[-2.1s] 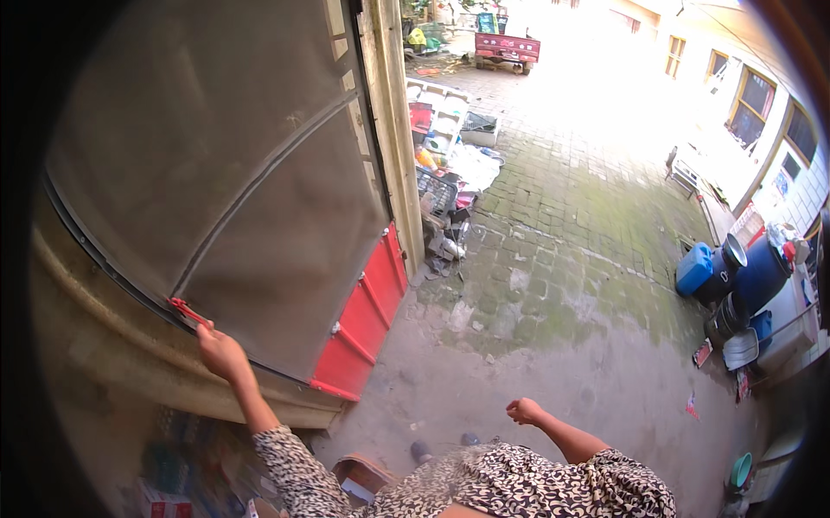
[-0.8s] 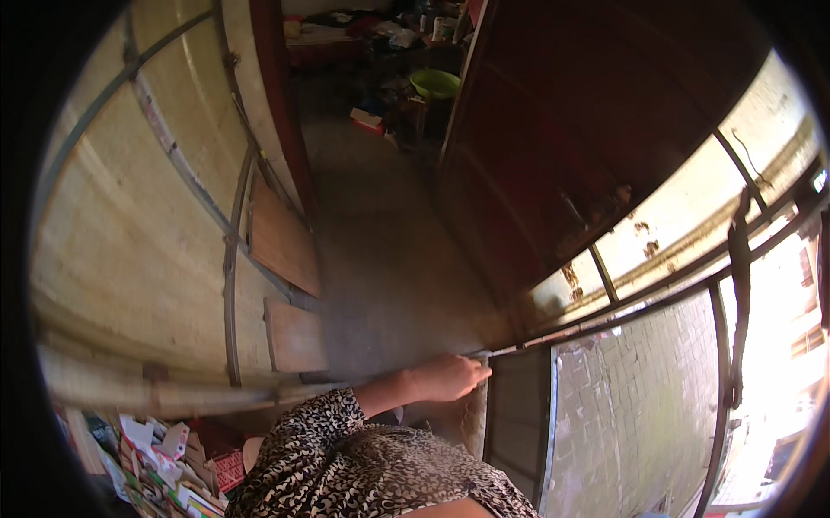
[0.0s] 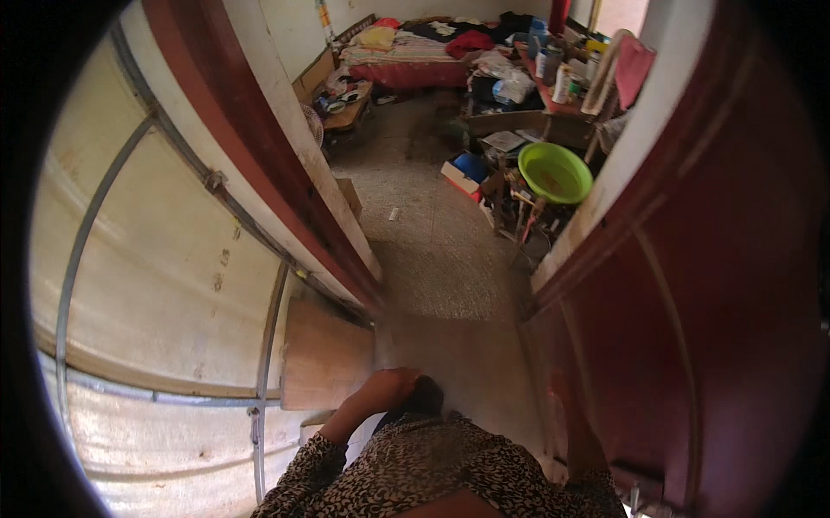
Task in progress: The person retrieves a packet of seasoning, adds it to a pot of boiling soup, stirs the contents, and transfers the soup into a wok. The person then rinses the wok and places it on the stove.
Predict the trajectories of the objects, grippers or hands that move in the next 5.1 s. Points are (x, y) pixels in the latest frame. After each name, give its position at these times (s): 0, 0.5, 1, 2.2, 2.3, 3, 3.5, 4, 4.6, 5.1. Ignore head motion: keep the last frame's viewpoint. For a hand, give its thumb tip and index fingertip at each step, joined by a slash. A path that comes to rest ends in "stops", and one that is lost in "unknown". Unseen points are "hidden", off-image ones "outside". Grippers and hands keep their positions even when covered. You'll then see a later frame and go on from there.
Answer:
blue and white salt packet: hidden (316, 98) (316, 98) (316, 98) (316, 98) (311, 95) (329, 74) (328, 123) (393, 202) (378, 319)
left hand: (413, 388)/(420, 373) (424, 203)/(429, 198) (392, 110)/(394, 110) (323, 83)/(321, 85) (323, 83)/(321, 86) (323, 84)/(320, 88) (327, 82)/(322, 87) (362, 108)/(357, 115) (406, 171)/(406, 180) (446, 307)/(447, 320)
right hand: (550, 377)/(547, 378) (508, 291)/(508, 294) (457, 154)/(457, 155) (326, 85)/(325, 84) (320, 84)/(317, 83) (312, 87)/(313, 87) (329, 70)/(331, 69) (330, 109)/(327, 109) (380, 190)/(377, 194) (369, 309)/(364, 311)

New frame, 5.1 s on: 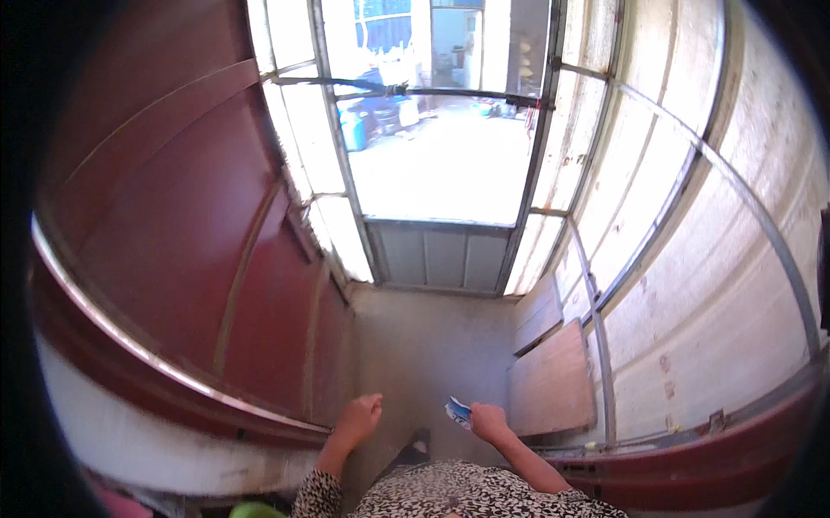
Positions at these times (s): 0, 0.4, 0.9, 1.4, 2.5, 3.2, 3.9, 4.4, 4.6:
metal-framed screen door with red panel: (441, 129) (441, 129) (461, 119) (427, 100) hidden hidden hidden hidden hidden
blue and white salt packet: (459, 413) (491, 321) (489, 225) (482, 166) (485, 88) (475, 72) (470, 60) (462, 57) (457, 56)
left hand: (379, 406)/(379, 394) (462, 134)/(465, 131) (497, 88)/(498, 85) (455, 71)/(455, 67) (440, 141)/(436, 144) (470, 70)/(476, 69) (463, 63)/(468, 63) (456, 57)/(459, 59) (451, 56)/(454, 58)
right hand: (469, 418)/(475, 416) (502, 322)/(509, 325) (494, 227)/(499, 228) (488, 166)/(492, 167) (487, 86)/(491, 88) (480, 58)/(480, 60) (475, 57)/(474, 56) (466, 55)/(466, 54) (462, 54)/(462, 53)

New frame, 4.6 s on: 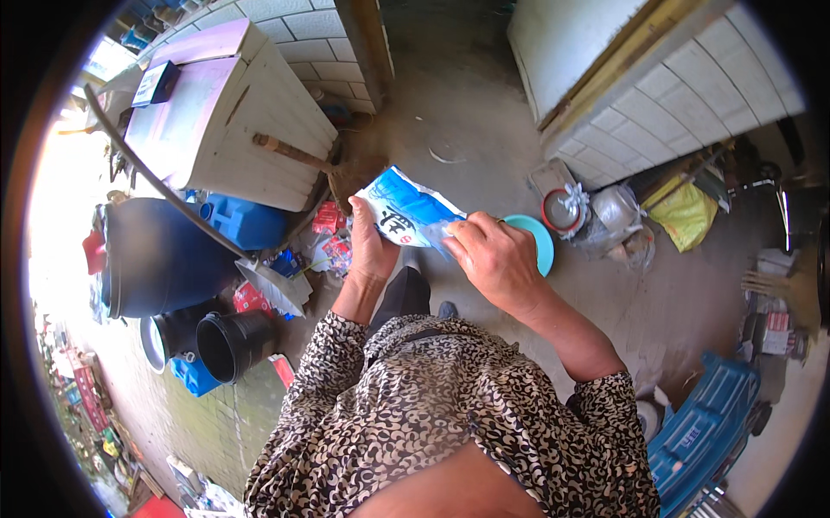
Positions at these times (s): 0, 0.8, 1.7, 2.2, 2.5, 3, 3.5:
blue and white salt packet: (407, 212) outside outside outside outside hidden hidden
left hand: (348, 198)/(386, 184) outside outside outside outside unknown
right hand: (452, 243)/(457, 232) outside outside outside outside unknown

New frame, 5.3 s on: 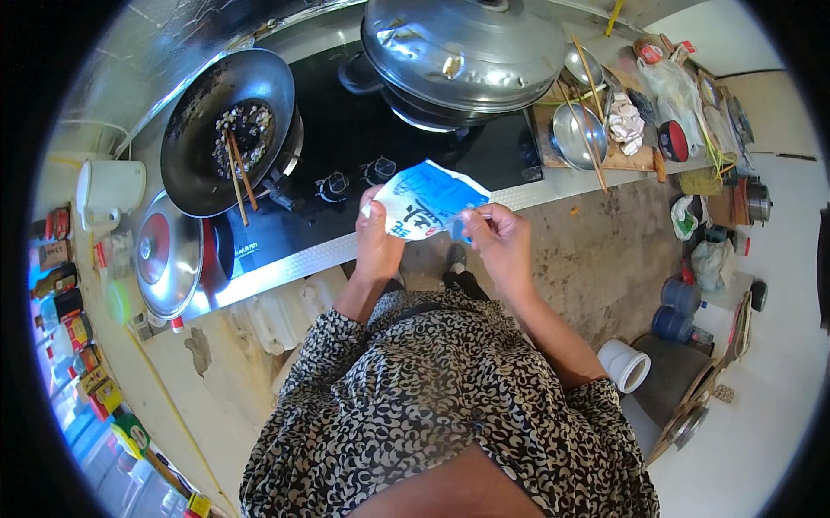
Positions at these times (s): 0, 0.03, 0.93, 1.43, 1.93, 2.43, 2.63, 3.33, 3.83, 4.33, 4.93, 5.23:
blue and white salt packet: (429, 201) (435, 199) (471, 195) (487, 224) (492, 243) (477, 254) (476, 256) (480, 257) (476, 265) (480, 273) (470, 318) (470, 318)
clear plastic spoon: hidden hidden (513, 193) (523, 221) (512, 243) (492, 259) (492, 257) (490, 251) (504, 259) (510, 264) (523, 279) (531, 291)
large domed steel pot lid with black knob: (464, 41) (464, 41) (464, 41) (464, 41) (464, 41) (464, 41) (464, 41) (464, 41) (464, 41) (464, 41) (464, 41) (437, 136)
left hand: (365, 205)/(388, 186) (374, 202)/(395, 184) (440, 200)/(442, 202) (470, 238)/(471, 208) (476, 250)/(488, 228) (462, 251)/(470, 237) (459, 257)/(467, 244) (461, 268)/(467, 254) (453, 273)/(461, 260) (452, 279)/(459, 264) (472, 297)/(479, 286) (426, 77)/(393, 22)
right hand: (466, 214)/(467, 218) (472, 211)/(473, 213) (519, 191)/(518, 199) (539, 217)/(535, 227) (525, 247)/(522, 244) (500, 258)/(501, 253) (500, 257)/(505, 254) (493, 251)/(493, 255) (519, 255)/(515, 262) (535, 259)/(533, 268) (554, 275)/(556, 286) (569, 280)/(570, 292)

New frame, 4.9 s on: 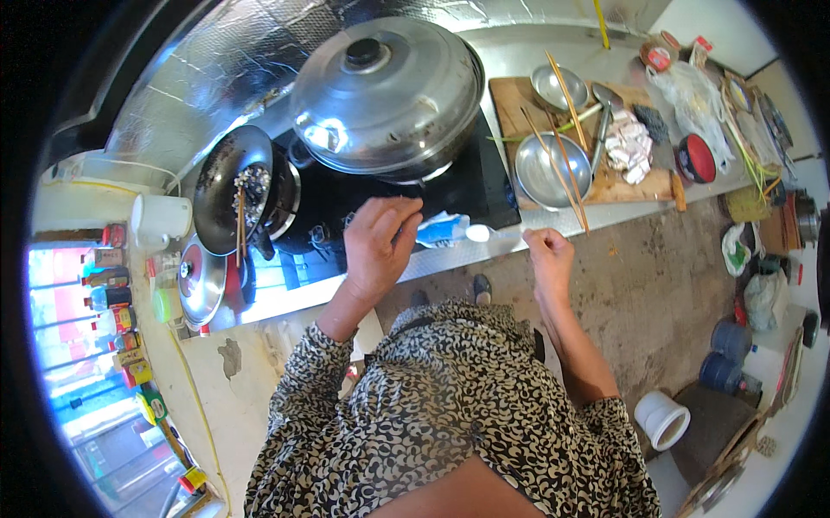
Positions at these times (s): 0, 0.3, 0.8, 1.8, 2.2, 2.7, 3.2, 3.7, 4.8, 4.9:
blue and white salt packet: (441, 231) (441, 231) (441, 231) (441, 231) (441, 231) (441, 231) (441, 231) (441, 231) (427, 266) (428, 265)
clear plastic spoon: (494, 233) (497, 240) (500, 239) (398, 50) (413, 53) (561, 106) (520, 248) (469, 264) (457, 264) (459, 263)
large domed steel pot lid with black knob: (384, 91) (380, 96) (355, 91) (207, 311) (210, 280) (290, 142) (362, 109) stops
left hand: (410, 213)/(411, 200) (358, 68)/(341, 43) (322, 57)/(307, 49) (160, 325)/(154, 319) (157, 290)/(152, 284) (241, 108)/(228, 103) (347, 69)/(328, 59) (343, 173)/(333, 153) (400, 272)/(398, 266) (400, 270)/(398, 263)
right hand: (526, 232)/(528, 242) (535, 232)/(536, 245) (544, 227)/(550, 240) (430, 15)/(443, 25) (433, 41)/(447, 37) (606, 115)/(601, 124) (557, 248)/(555, 257) (493, 269)/(499, 270) (462, 263)/(470, 269) (470, 262)/(477, 268)

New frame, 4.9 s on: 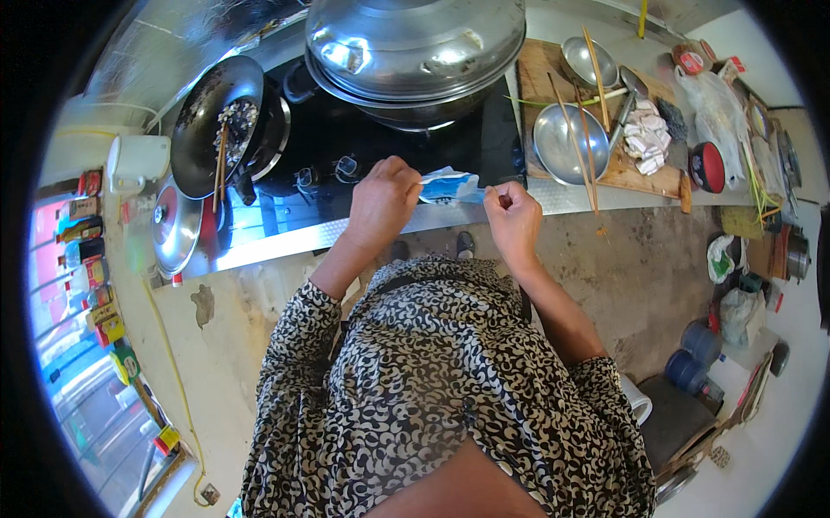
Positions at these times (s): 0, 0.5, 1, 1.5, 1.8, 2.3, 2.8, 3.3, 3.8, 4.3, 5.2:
blue and white salt packet: (446, 186) (448, 185) (445, 185) (440, 185) (434, 189) (442, 221) (675, 58) (611, 7) (585, 7) outside outside
clear plastic spoon: (476, 192) (481, 190) (468, 189) (459, 189) hidden hidden hidden hidden hidden hidden hidden
large domed steel pot lid with black knob: (415, 32) (415, 32) (415, 32) (415, 32) (415, 32) (415, 32) (415, 32) (415, 32) (415, 32) (415, 32) outside
left hand: (416, 188)/(415, 181) (414, 185)/(412, 179) (410, 189)/(410, 178) (407, 190)/(407, 179) (397, 193)/(398, 184) (411, 210)/(414, 195) (474, 207)/(478, 197) (489, 230)/(488, 222) (496, 230)/(494, 223) (496, 212)/(495, 204) (413, 234)/(415, 226)
right hand: (487, 191)/(493, 199) (499, 191)/(501, 201) (473, 190)/(479, 198) (456, 197)/(466, 191) (443, 214)/(459, 162) (457, 215)/(468, 213) (685, 57)/(687, 56) (611, 2)/(613, 3) (592, 3)/outside outside outside

